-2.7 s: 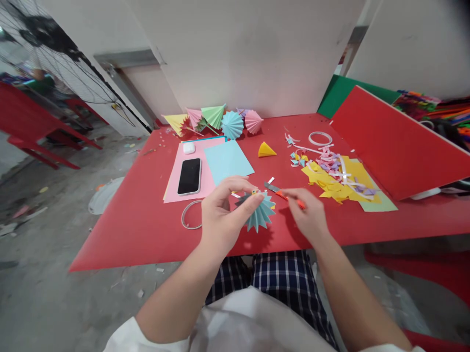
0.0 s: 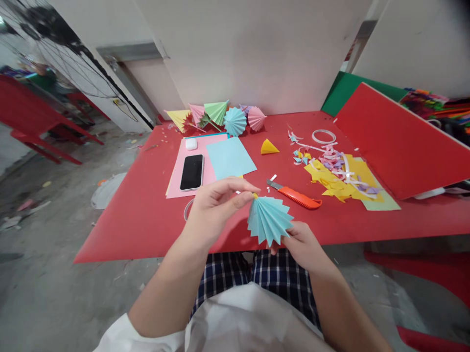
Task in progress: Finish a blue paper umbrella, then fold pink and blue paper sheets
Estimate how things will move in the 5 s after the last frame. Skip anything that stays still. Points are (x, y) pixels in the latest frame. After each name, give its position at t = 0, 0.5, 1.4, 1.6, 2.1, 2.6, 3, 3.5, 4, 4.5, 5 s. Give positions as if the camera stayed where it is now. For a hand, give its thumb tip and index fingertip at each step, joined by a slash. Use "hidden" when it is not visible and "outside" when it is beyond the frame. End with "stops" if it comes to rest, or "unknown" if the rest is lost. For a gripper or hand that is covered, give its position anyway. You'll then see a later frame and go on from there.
blue paper umbrella with yellow stick: (269, 217) (274, 214) (275, 213) (273, 214) (274, 213) (275, 213) (280, 214) (276, 215) (268, 213) (267, 212) (272, 211)
left hand: (253, 193)/(256, 192) (248, 206)/(246, 195) (243, 202)/(238, 189) (240, 199)/(240, 192) (237, 199)/(246, 182) (237, 201)/(246, 199) (234, 201)/(243, 197) (238, 203)/(243, 205) (242, 201)/(248, 199) (242, 198)/(242, 196) (233, 190)/(242, 181)
right hand: (276, 235)/(273, 246) (285, 228)/(282, 244) (291, 226)/(294, 243) (291, 227)/(295, 243) (292, 224)/(292, 238) (295, 222)/(288, 235) (299, 222)/(290, 233) (298, 222)/(287, 229) (285, 224)/(282, 239) (283, 224)/(278, 237) (280, 226)/(277, 240)

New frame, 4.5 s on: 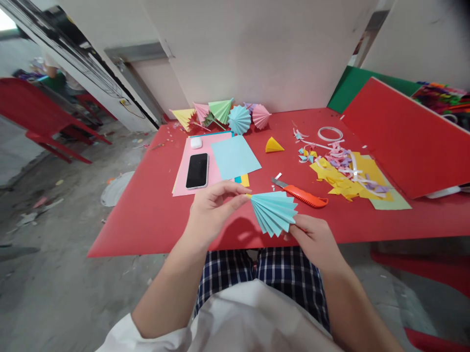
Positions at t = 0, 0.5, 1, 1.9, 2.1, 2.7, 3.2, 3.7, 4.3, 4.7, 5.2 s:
blue paper umbrella with yellow stick: (273, 210) (277, 209) (270, 210) (257, 200) (245, 190) (241, 191) (237, 202) (228, 210) (232, 212) stops
orange utility knife: (303, 196) (303, 196) (303, 196) (303, 196) (303, 196) (303, 196) (303, 196) (297, 192) (278, 224) (277, 226) (276, 228)
left hand: (249, 196)/(248, 194) (240, 188)/(248, 179) (254, 188)/(256, 185) (244, 177)/(245, 179) (230, 173)/(232, 174) (252, 204)/(263, 211) (244, 202)/(242, 216) (253, 208)/(249, 210) (254, 207)/(254, 214) stops
right hand: (289, 223)/(284, 236) (286, 224)/(283, 238) (274, 224)/(275, 239) (266, 216)/(257, 225) (267, 213)/(260, 213) (265, 209)/(259, 217) (268, 208)/(265, 209) (282, 190)/(282, 183) (277, 214)/(268, 203) (274, 219)/(265, 205) (273, 221)/(263, 206)

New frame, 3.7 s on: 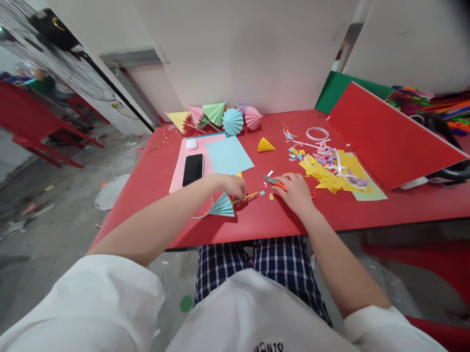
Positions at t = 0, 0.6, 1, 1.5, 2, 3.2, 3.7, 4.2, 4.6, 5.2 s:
orange utility knife: (286, 187) (269, 216) (268, 218) (267, 219) (266, 218) (264, 217) (264, 220) (264, 222) (265, 224) (309, 186)
right hand: (273, 186)/(273, 180) (268, 208)/(260, 198) (266, 213)/(257, 200) (264, 214)/(256, 201) (263, 218)/(256, 201) (260, 220)/(255, 202) (262, 222)/(256, 204) (263, 227)/(256, 208) (267, 234)/(260, 214) (298, 187)/(301, 176)

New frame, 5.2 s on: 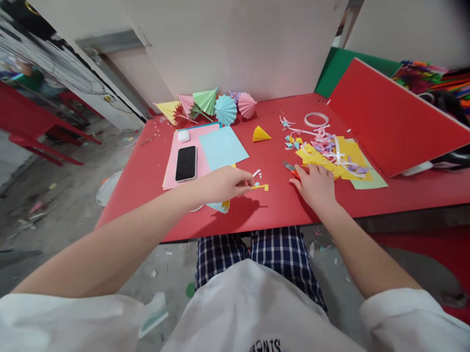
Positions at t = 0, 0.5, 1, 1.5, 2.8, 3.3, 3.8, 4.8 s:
blue paper umbrella with yellow stick: (220, 203) (223, 211) hidden hidden (227, 221) (231, 223) (230, 212) (247, 178)
small yellow stick offcut: hidden hidden hidden hidden hidden (274, 194) (280, 171) (276, 166)
left hand: (250, 189)/(248, 195) (253, 194)/(254, 199) (255, 192)/(252, 198) (255, 195)/(251, 201) (258, 199)/(253, 208) (259, 198)/(250, 212) (253, 199)/(257, 199) (248, 220)/(258, 221)
right hand: (293, 177)/(297, 166) (264, 189)/(262, 195) (264, 195)/(259, 189) (269, 198)/(263, 200) (270, 198)/(264, 204) (268, 194)/(265, 198) (284, 173)/(278, 166) (249, 204)/(250, 210)

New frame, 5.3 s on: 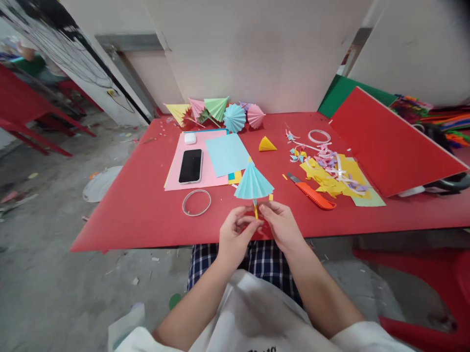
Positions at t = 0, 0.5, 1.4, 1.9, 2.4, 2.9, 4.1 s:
left hand: (259, 222)/(252, 211) (261, 220)/(259, 216) (261, 219)/(262, 219) (262, 220)/(265, 222) (262, 225)/(264, 227) (258, 224)/(263, 224) (256, 221)/(255, 220)
right hand: (259, 205)/(256, 206) (256, 206)/(256, 205) (259, 202)/(255, 204) (259, 201)/(257, 203) (261, 197)/(261, 196) (258, 204)/(255, 205) (253, 207)/(250, 207)

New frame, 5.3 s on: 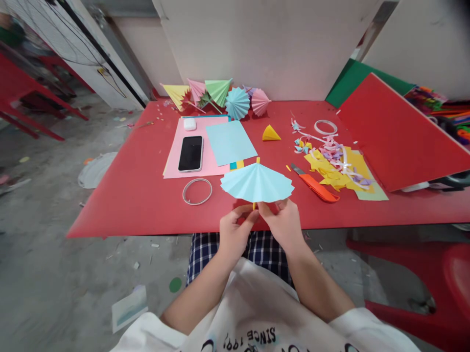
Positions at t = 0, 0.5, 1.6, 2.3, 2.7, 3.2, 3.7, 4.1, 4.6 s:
blue paper umbrella with yellow stick: (257, 183) (254, 175) (252, 176) (255, 175) (257, 175) (263, 181) (259, 179) (265, 181) (267, 179)
left hand: (256, 211)/(256, 210) (257, 210)/(264, 223) (254, 210)/(262, 214) (253, 209)/(258, 205) (253, 208)/(257, 204) (252, 211)/(255, 206) (253, 208)/(252, 210) (251, 205)/(254, 207) (246, 209)/(254, 202)

